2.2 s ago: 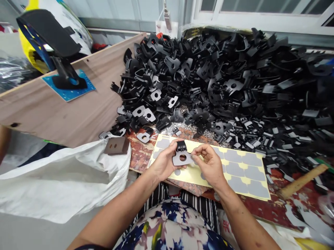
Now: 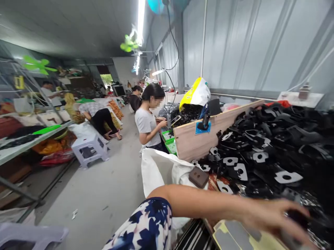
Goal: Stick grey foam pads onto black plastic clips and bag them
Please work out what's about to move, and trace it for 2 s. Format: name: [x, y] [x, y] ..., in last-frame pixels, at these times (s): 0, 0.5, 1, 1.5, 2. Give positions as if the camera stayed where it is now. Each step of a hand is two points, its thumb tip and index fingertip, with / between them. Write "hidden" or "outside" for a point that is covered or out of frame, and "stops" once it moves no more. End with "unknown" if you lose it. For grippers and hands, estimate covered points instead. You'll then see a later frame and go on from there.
black plastic clip: [297, 219] [285, 226] [273, 233] outside outside

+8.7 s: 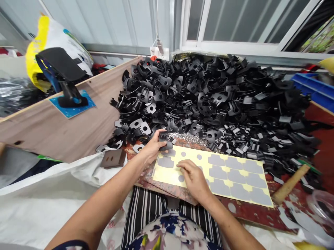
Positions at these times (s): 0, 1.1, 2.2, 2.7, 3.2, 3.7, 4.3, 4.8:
black plastic clip: [165, 141] [176, 161] [176, 161] [174, 161] [176, 171] [154, 109] hidden hidden
grey foam pad: [165, 162] [179, 166] [177, 167] [176, 172] [177, 182] [155, 109] hidden hidden
black plastic clip: hidden hidden hidden hidden hidden [202, 132] [156, 150] [165, 172]
left hand: [170, 144]/[167, 133] [172, 149]/[179, 149] [174, 154]/[177, 150] [180, 164]/[175, 154] [183, 179]/[181, 164] [163, 119]/[154, 105] [158, 146]/[154, 139] [166, 172]/[174, 163]
right hand: [184, 167]/[177, 165] [188, 162]/[190, 161] [185, 163]/[187, 163] [183, 169]/[180, 160] [180, 179]/[183, 158] [203, 135]/[203, 128] [189, 149]/[186, 142] [171, 156]/[167, 151]

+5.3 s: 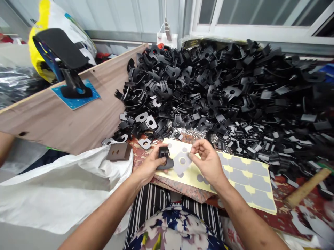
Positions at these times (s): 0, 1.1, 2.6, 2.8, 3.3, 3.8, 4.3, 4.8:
yellow backing sheet of grey pads: [217, 174] [217, 174] [181, 159] stops
black plastic clip: [165, 158] [177, 159] [136, 70] stops
grey foam pad: [182, 161] [178, 165] [136, 68] stops
black plastic clip: hidden hidden [205, 138] [191, 143] [185, 151] [187, 160] stops
grey foam pad: hidden hidden [182, 172] [182, 172] [180, 171] [192, 169] [190, 165] [190, 170]
left hand: [170, 160]/[169, 148] [175, 155]/[175, 147] [183, 152]/[181, 148] [187, 149]/[184, 140] [190, 154]/[185, 143] [186, 148]/[190, 147] [186, 149]/[191, 148] [197, 164]/[191, 150]
right hand: [187, 154]/[193, 149] [187, 159]/[189, 159] [206, 140]/[208, 140] [200, 153]/[194, 150] [192, 186]/[187, 185] [201, 164]/[203, 162] [199, 162]/[201, 162] [199, 166]/[199, 161]

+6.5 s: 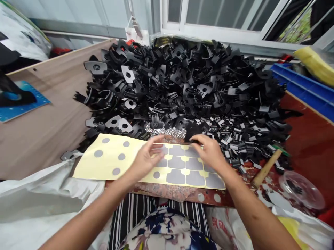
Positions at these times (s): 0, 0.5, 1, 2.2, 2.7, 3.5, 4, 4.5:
black plastic clip: [192, 135] [149, 154] [151, 157] [156, 161] [165, 169] [135, 89] hidden hidden
grey foam pad: [176, 177] [169, 178] [166, 170] [159, 174] [166, 181] [135, 89] hidden hidden
black plastic clip: hidden [193, 145] [193, 145] [193, 145] [193, 145] [188, 171] [187, 160] [187, 170]
grey foam pad: hidden hidden hidden hidden hidden hidden [179, 197] [188, 178]
left hand: [166, 153]/[164, 137] [152, 150]/[148, 141] [153, 150]/[154, 143] [168, 164]/[164, 151] [173, 176]/[171, 162] [192, 173]/[193, 155] [190, 162]/[188, 149] [185, 158]/[190, 157]
right hand: [192, 145]/[188, 142] [170, 169]/[163, 167] [176, 166]/[178, 161] [173, 165]/[170, 163] [174, 171]/[173, 156] [199, 167]/[190, 156] [191, 206]/[186, 204] [198, 172]/[198, 169]

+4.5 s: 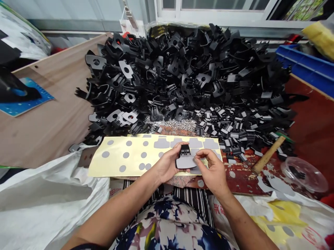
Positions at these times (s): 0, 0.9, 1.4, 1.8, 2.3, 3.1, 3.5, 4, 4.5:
black plastic clip: [185, 156] [184, 155] [175, 156] [180, 154] [180, 160] [134, 98] [112, 48] stops
grey foam pad: [186, 162] [185, 163] [180, 165] [182, 164] [178, 172] [135, 103] [112, 48] stops
black plastic clip: hidden hidden hidden hidden hidden hidden [184, 125] [170, 145] [170, 146]
grey foam pad: hidden hidden hidden hidden hidden [180, 154] [180, 154] [182, 155] [188, 162]
left hand: [182, 145]/[188, 145] [189, 155]/[188, 146] [183, 159]/[176, 148] [183, 161]/[180, 146] [182, 163]/[183, 157] [129, 102]/[131, 96] [168, 135]/[167, 126] [173, 145]/[170, 134] [174, 144]/[169, 135]
right hand: [196, 158]/[197, 156] [195, 160]/[195, 160] [190, 163]/[198, 150] [192, 162]/[188, 161] [189, 168]/[186, 168] [185, 140]/[182, 129] [188, 120]/[182, 115] [195, 159]/[188, 155] [195, 156]/[200, 152]

